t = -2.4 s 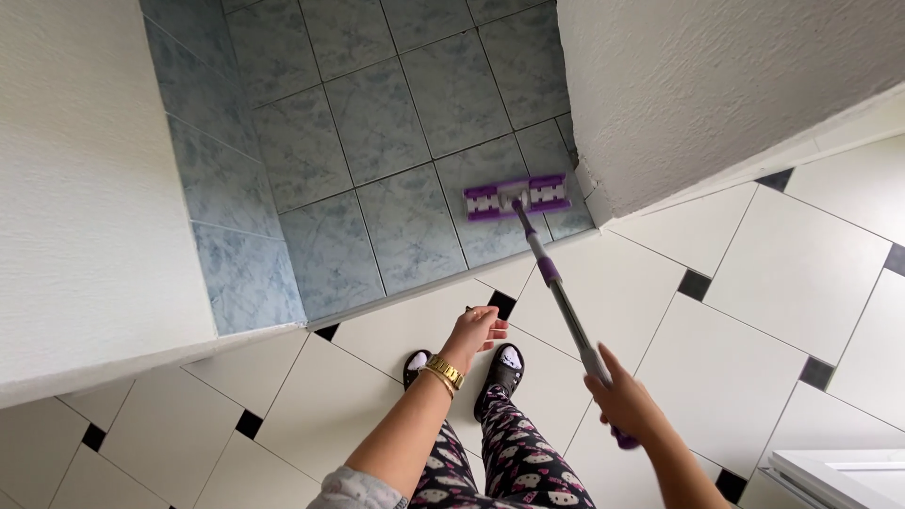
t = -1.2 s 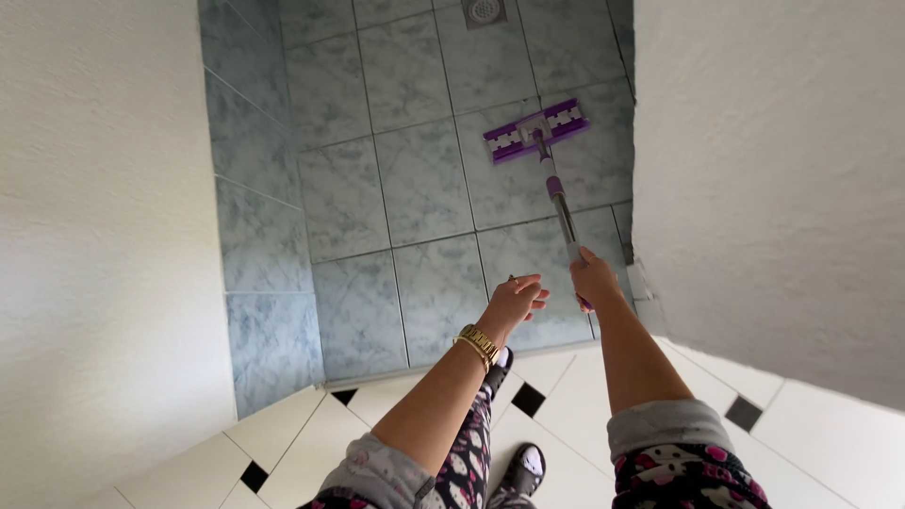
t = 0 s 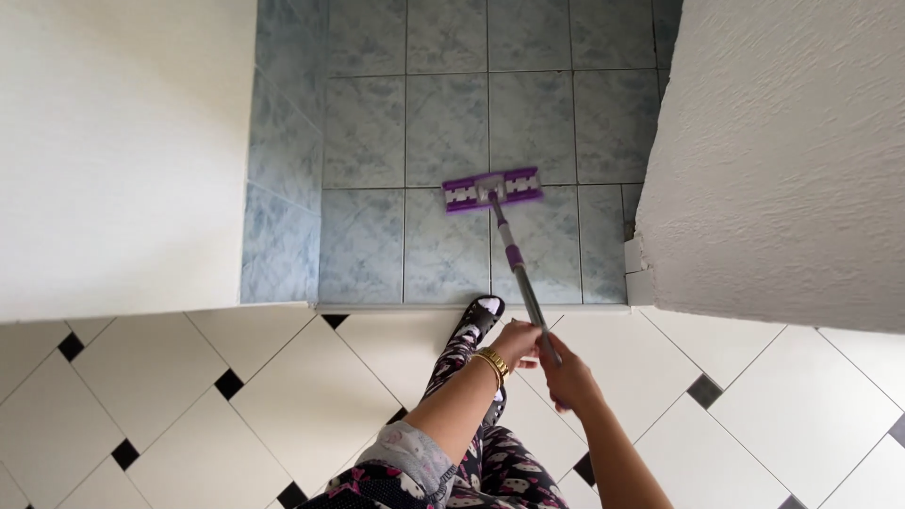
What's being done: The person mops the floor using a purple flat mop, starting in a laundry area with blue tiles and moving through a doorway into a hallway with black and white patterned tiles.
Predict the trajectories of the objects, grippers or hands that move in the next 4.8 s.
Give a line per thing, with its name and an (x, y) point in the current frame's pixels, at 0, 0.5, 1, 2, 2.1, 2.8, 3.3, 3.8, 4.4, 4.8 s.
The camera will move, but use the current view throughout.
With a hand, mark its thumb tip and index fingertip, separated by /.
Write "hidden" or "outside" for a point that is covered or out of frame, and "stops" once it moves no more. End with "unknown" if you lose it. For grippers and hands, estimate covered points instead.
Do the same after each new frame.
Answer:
purple flat mop: (512, 254) (451, 296) (388, 200) (360, 238) (378, 260) (533, 446) outside outside outside outside
left hand: (544, 329)/(543, 330) (497, 363)/(499, 364) (427, 278)/(428, 277) (403, 295)/(403, 299) (428, 313)/(427, 326) outside/(541, 506) outside outside outside/(893, 472) outside
right hand: (541, 348)/(547, 335) (494, 397)/(499, 373) (404, 277)/(420, 266) (397, 324)/(409, 304) (410, 345)/(427, 330) outside outside outside outside outside

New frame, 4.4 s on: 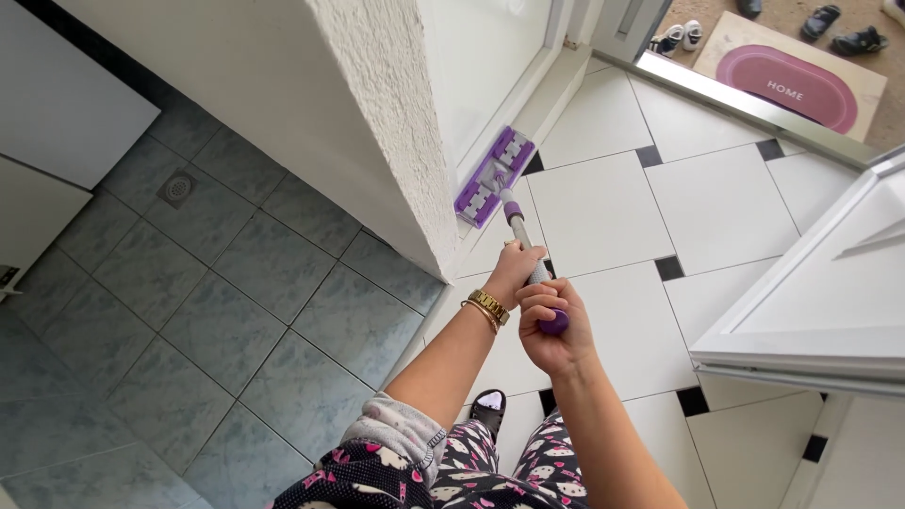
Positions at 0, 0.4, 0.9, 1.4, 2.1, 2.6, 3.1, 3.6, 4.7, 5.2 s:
purple flat mop: (512, 211) (525, 166) (539, 157) (515, 170) (514, 138) (564, 83) (588, 24) (591, 26) (529, 181) (530, 188)
left hand: (546, 250)/(538, 252) (523, 206)/(522, 203) (597, 185)/(577, 192) (533, 223)/(533, 242) (526, 150)/(524, 172) (628, 58)/(619, 85) (641, 7)/(633, 22) (633, 26)/(627, 40) (585, 218)/(593, 247) (609, 212)/(612, 239)
right hand: (544, 284)/(551, 290) (526, 203)/(524, 218) (520, 186)/(510, 204) (493, 210)/(488, 220) (489, 173)/(487, 184) (535, 130)/(538, 139) (569, 69)/(571, 78) (573, 73)/(574, 82) (505, 214)/(508, 222) (502, 215)/(507, 221)

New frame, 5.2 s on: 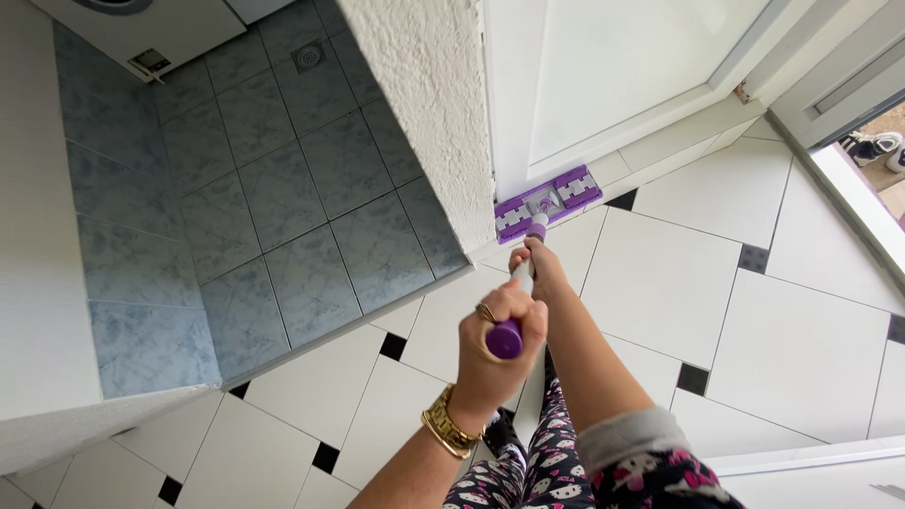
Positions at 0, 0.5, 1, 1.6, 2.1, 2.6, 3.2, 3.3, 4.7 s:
purple flat mop: (537, 229) (716, 210) (838, 179) outside outside outside outside (904, 332) (834, 173)
white door with arched window: (820, 481) (820, 481) (820, 481) outside outside outside outside stops
left hand: (539, 303)/(522, 331) (708, 246)/(713, 250) (814, 239)/(801, 231) (883, 231)/(865, 230) (894, 294)/(874, 287) (894, 362)/(879, 349) (880, 383)/(870, 363) (872, 376)/(859, 356) (794, 211)/(779, 219)
right hand: (524, 236)/(525, 244) (673, 227)/(675, 237) (791, 247)/(781, 257) outside outside outside (867, 365)/(828, 363) (851, 344)/(823, 354) (796, 218)/(776, 210)

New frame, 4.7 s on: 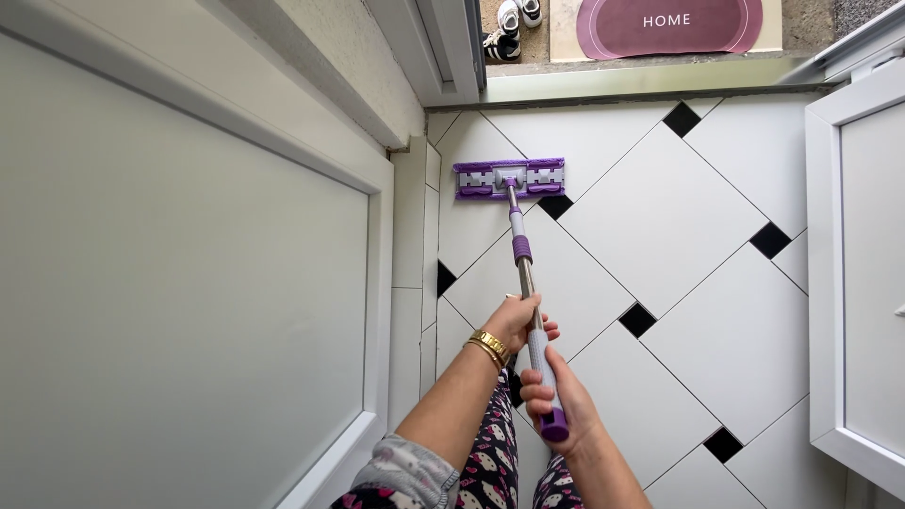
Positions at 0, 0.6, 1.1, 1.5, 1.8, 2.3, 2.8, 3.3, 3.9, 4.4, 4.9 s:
purple flat mop: (520, 247) (504, 173) (525, 237) (588, 366) (613, 415) (641, 353) (673, 196) (694, 195) (762, 375) (794, 409) (850, 270)
left hand: (537, 291)/(537, 303) (517, 216)/(515, 219) (534, 268)/(528, 269) (586, 386)/(587, 386) (606, 431)/(609, 431) (632, 377)/(630, 376) (648, 234)/(641, 235) (671, 231)/(664, 233) (736, 397)/(736, 400) (762, 430)/(762, 433) (816, 300)/(811, 309)
right hand: (548, 344)/(531, 360) (530, 251)/(523, 268) (550, 335)/(551, 347) (616, 487)/(612, 501) outside (680, 481)/(673, 507) (696, 296)/(685, 306) (732, 290)/(728, 303) (807, 506)/outside outside (888, 383)/(894, 407)

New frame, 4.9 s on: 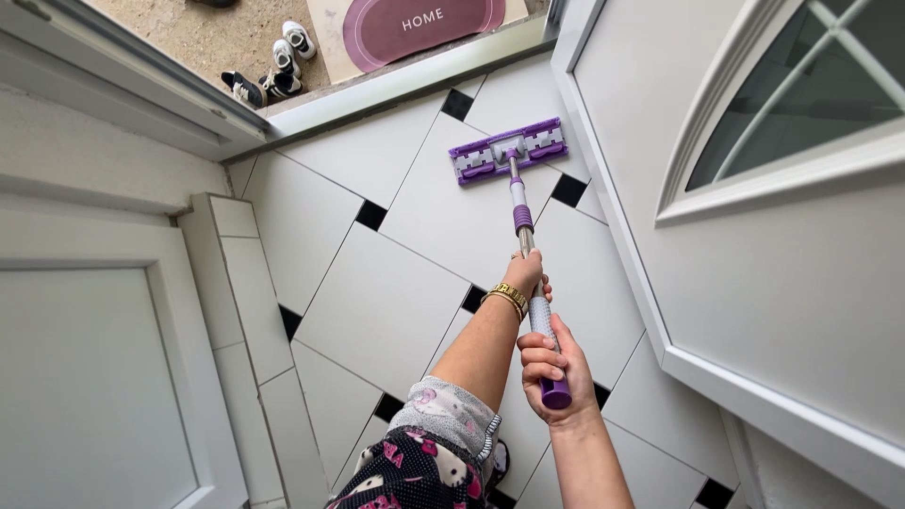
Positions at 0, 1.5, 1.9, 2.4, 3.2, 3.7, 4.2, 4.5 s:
purple flat mop: (522, 218) (583, 310) (584, 431) (574, 437) (596, 293) (629, 392) outside outside
left hand: (533, 250)/(536, 259) (587, 358)/(584, 348) (597, 458)/(590, 436) (582, 477)/(580, 463) (611, 364)/(595, 348) (636, 453)/(617, 419) outside outside
right hand: (555, 317)/(547, 341) (615, 426)/(613, 443) outside outside (612, 384)/(610, 403) (641, 502)/outside outside outside

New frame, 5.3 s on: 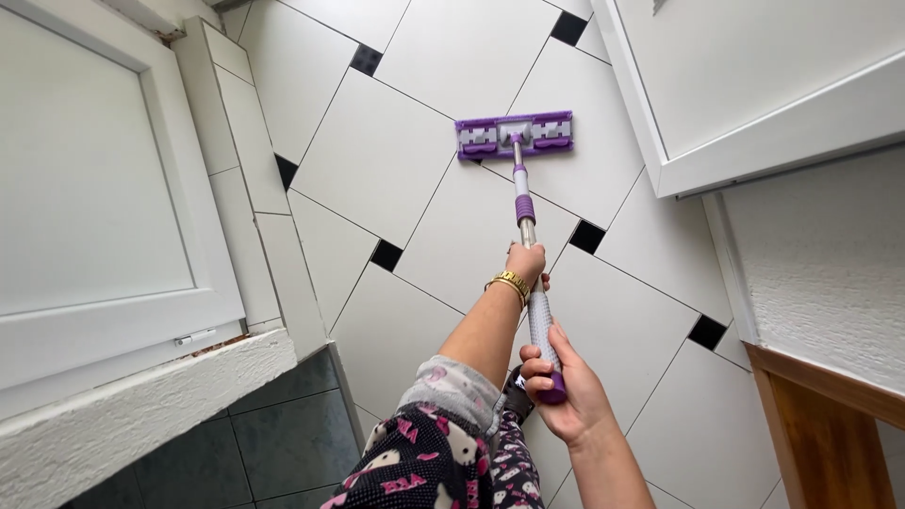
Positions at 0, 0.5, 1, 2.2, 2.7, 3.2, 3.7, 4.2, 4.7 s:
purple flat mop: (525, 208) (481, 150) (468, 268) (440, 370) (333, 262) (323, 274) (372, 393) (423, 502) (397, 442)
left hand: (537, 247)/(534, 252) (493, 188)/(486, 194) (485, 298)/(486, 299) (472, 405)/(477, 401) (382, 324)/(377, 303) (369, 323)/(369, 309) (408, 410)/(399, 387) (452, 485)/(452, 475) (426, 466)/(413, 438)
right hand: (553, 326)/(540, 326) (497, 254)/(495, 247) (503, 389)/(498, 392) (502, 487)/outside (383, 333)/(383, 356) (357, 357)/(357, 381) (404, 497)/outside outside outside

